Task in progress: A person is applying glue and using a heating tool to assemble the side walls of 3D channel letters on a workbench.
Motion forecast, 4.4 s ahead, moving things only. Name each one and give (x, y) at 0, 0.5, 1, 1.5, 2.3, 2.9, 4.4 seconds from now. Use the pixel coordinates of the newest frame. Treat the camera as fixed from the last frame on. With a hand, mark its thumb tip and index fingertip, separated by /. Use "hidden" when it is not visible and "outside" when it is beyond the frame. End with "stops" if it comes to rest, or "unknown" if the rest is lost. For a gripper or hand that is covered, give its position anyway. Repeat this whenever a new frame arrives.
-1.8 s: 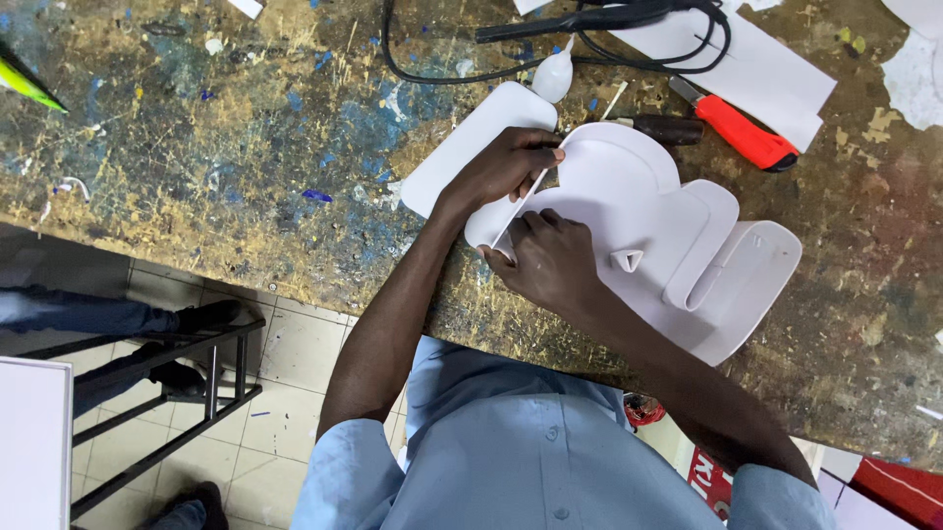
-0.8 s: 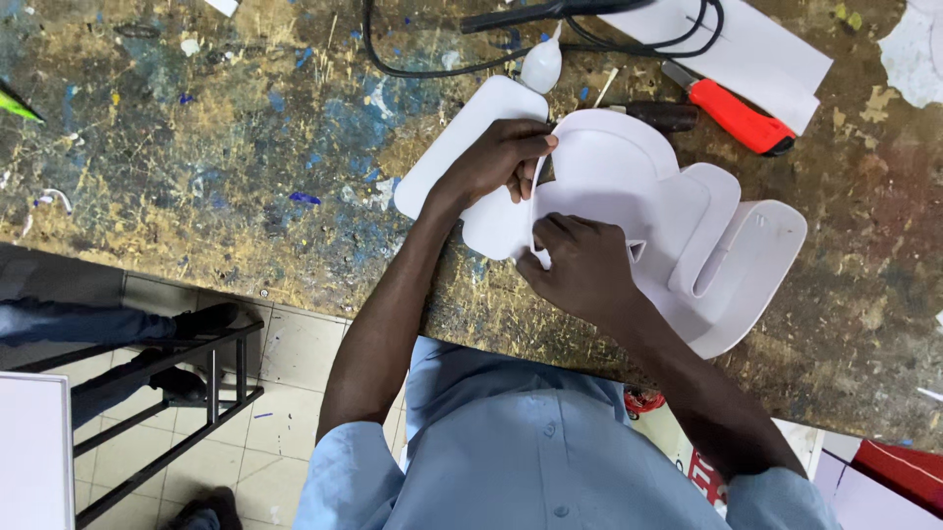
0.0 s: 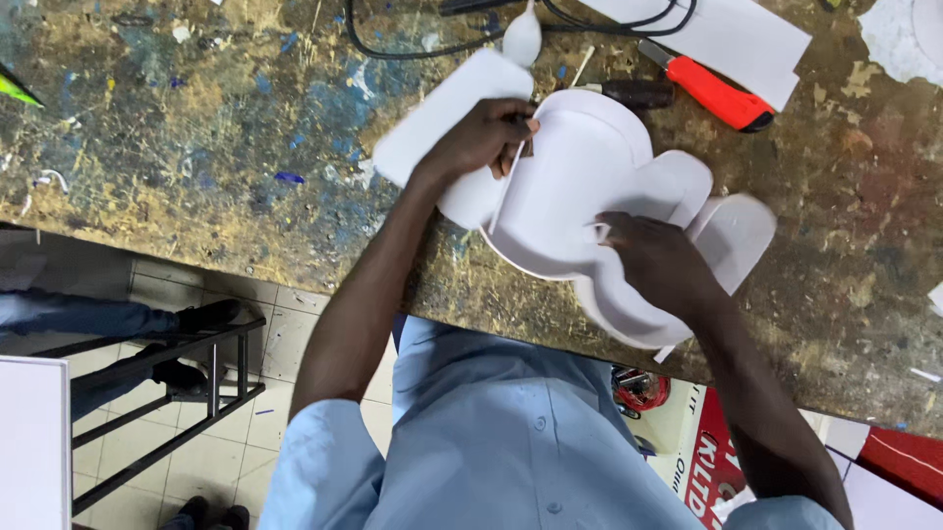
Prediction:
white plastic channel letter piece: (575, 199) (481, 185) (441, 166) (456, 138) (454, 151) (450, 148) (418, 200)
translucent white glue bottle: (522, 37) (522, 37) (522, 37) (522, 37) (522, 37) (522, 37) (558, 154)
left hand: (531, 129)/(541, 115) (531, 117)/(511, 134) (485, 152)/(482, 153) (458, 149)/(467, 156) (476, 165)/(476, 173) (478, 160)/(486, 156) (496, 144)/(484, 156)
right hand: (614, 244)/(593, 216) (442, 276)/(456, 212) (518, 152)/(522, 143) (508, 169)/(526, 166) (507, 191)/(524, 195) (504, 177)/(528, 195) (557, 173)/(588, 130)

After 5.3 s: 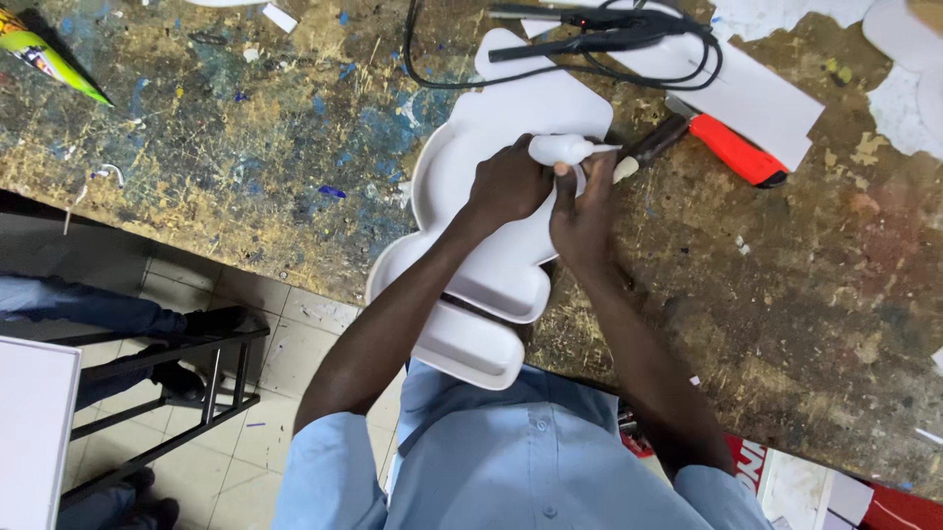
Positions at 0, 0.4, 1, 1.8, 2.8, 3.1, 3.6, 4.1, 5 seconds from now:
white plastic channel letter piece: (486, 213) (524, 182) (532, 174) (530, 184) (532, 184) (531, 185) (531, 183) stops
translucent white glue bottle: (563, 149) (623, 97) (648, 159) (610, 155) (601, 159) (601, 161) (612, 162) (673, 132) (642, 102)
brown spray bottle with cream nozzle: (653, 144) (653, 144) (653, 144) (653, 144) (653, 144) (653, 144) (653, 144) (653, 144) (665, 169)
left hand: (550, 164)/(547, 157) (581, 109)/(560, 128) (571, 111)/(560, 134) (572, 108)/(558, 133) (575, 110)/(554, 126) (576, 110)/(551, 125) (575, 107)/(552, 120) (569, 111)/(553, 134) (579, 112)/(552, 135)
right hand: (564, 168)/(589, 130) (617, 107)/(665, 67) (639, 161)/(663, 153) (596, 147)/(613, 130) (586, 156)/(598, 141) (585, 157)/(600, 140) (601, 150)/(615, 137) (648, 129)/(690, 113) (642, 178)/(656, 159)

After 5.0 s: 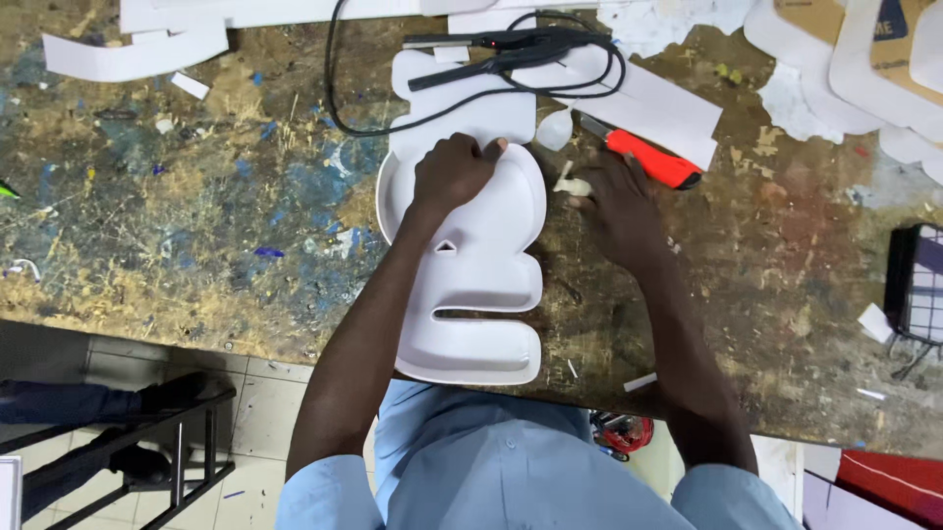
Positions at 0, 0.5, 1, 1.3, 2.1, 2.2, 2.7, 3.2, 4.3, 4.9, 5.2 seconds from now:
white plastic channel letter piece: (464, 211) (464, 214) (462, 213) (462, 211) (461, 212) (461, 215) (415, 220) (423, 180) (432, 163) stops
brown spray bottle with cream nozzle: (589, 185) (565, 171) (568, 173) (538, 167) (633, 199) stops
left hand: (499, 145)/(480, 167) (497, 146)/(480, 165) (494, 143)/(479, 169) (496, 142)/(478, 167) (498, 142)/(477, 166) (501, 146)/(478, 171) (473, 180)/(456, 197) (476, 185)/(454, 191) (450, 195)/(444, 183) (430, 177)/(444, 178) (436, 186)/(450, 181)
right hand: (567, 200)/(579, 179) (570, 150)/(554, 185) (577, 149)/(557, 185) (544, 146)/(550, 183) (522, 250)/(532, 233) (519, 242)/(529, 235) (479, 254)/(486, 246) (491, 182)/(484, 173) (487, 181)/(507, 158) (487, 179)/(507, 155) (488, 188)/(511, 158)

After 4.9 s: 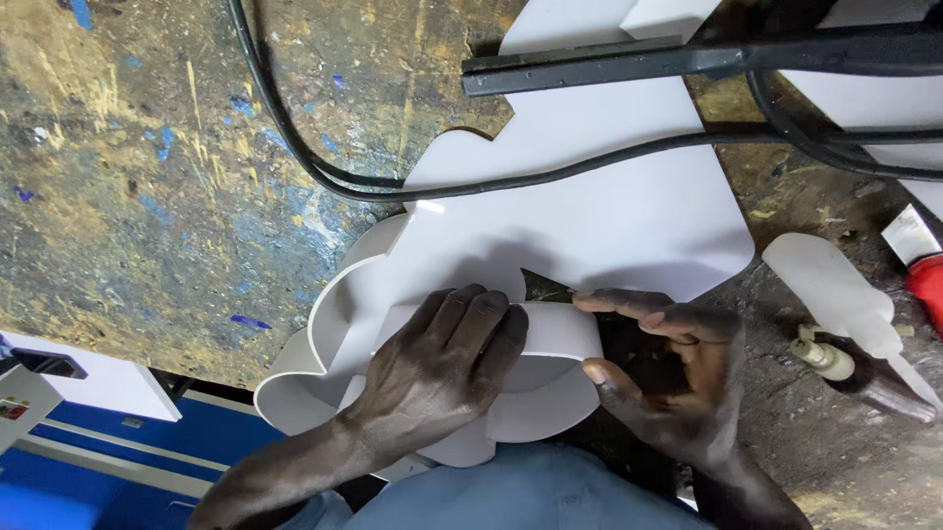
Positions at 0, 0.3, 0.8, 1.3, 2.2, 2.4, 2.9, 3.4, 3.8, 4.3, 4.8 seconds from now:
white plastic channel letter piece: (498, 261) (498, 263) (493, 259) (485, 270) (449, 343) (446, 351) (441, 359) (444, 360) (441, 347) (449, 347) (452, 375)
translucent white glue bottle: (832, 294) (832, 294) (832, 294) (832, 294) (832, 294) (832, 294) (832, 294) (832, 294) (832, 294) (811, 311) outside
left hand: (487, 323)/(514, 310) (497, 316)/(526, 294) (515, 317)/(534, 297) (493, 320)/(527, 302) (504, 329)/(526, 299) (547, 366)/(538, 298) (554, 348)/(529, 303) (554, 359)/(540, 307) (549, 362)/(533, 317) (550, 362)/(524, 312) (569, 368)/(495, 348)
right hand: (595, 368)/(655, 329) (592, 370)/(662, 329) (582, 358)/(625, 324) (585, 351)/(608, 322) (596, 391)/(570, 351) (588, 390)/(559, 348) (592, 420)/(577, 377) (622, 406)/(588, 365) (712, 430)/(738, 421) (771, 288)/(866, 307) outside

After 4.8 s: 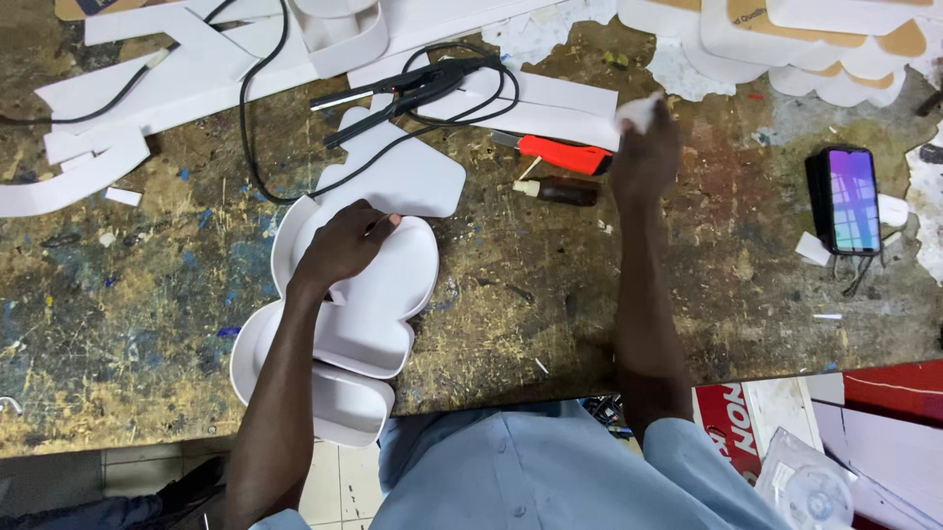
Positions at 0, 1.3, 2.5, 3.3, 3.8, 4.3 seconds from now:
white plastic channel letter piece: (351, 262) (356, 264) (361, 268) (364, 270) (367, 267) (360, 285)
translucent white glue bottle: (637, 113) (654, 135) stops
brown spray bottle with cream nozzle: (560, 190) (591, 156) (625, 86) stops
black corded heating tongs: (417, 88) (417, 88) (416, 88) (421, 86) (443, 98) hidden
left hand: (396, 215)/(372, 246) (395, 219)/(390, 232) (392, 223)/(392, 209) (387, 221)/(389, 223) (376, 208)/(375, 212) (337, 261)/(323, 236)
right hand: (631, 118)/(628, 112) (576, 165)/(578, 145) (417, 78)/(437, 79) (435, 71)/(450, 46) (439, 93)/(483, 72) unknown

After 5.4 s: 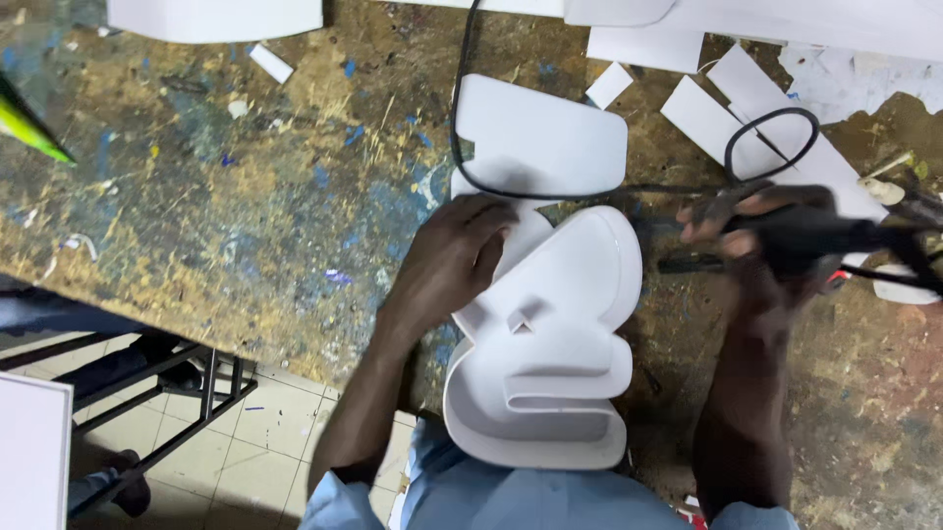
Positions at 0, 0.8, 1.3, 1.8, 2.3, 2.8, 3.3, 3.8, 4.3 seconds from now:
black corded heating tongs: (796, 238) (746, 269) (740, 269) (739, 274) (734, 269) (756, 269) (760, 266) (751, 271) (746, 272)
left hand: (494, 236)/(515, 222) (566, 176)/(586, 146) (525, 255)/(535, 212) (527, 258)/(528, 223) (442, 157)/(448, 147) (432, 136)/(440, 131) (450, 146)/(459, 134) (459, 242)/(457, 211) (462, 243)/(456, 213)
right hand: (733, 241)/(759, 212) (697, 274)/(737, 251) (722, 288)/(759, 268) (730, 298)/(763, 284) (723, 291)/(764, 271) (704, 262)/(757, 248) (696, 252)/(746, 243) (695, 270)/(749, 251) (698, 269)/(755, 256)

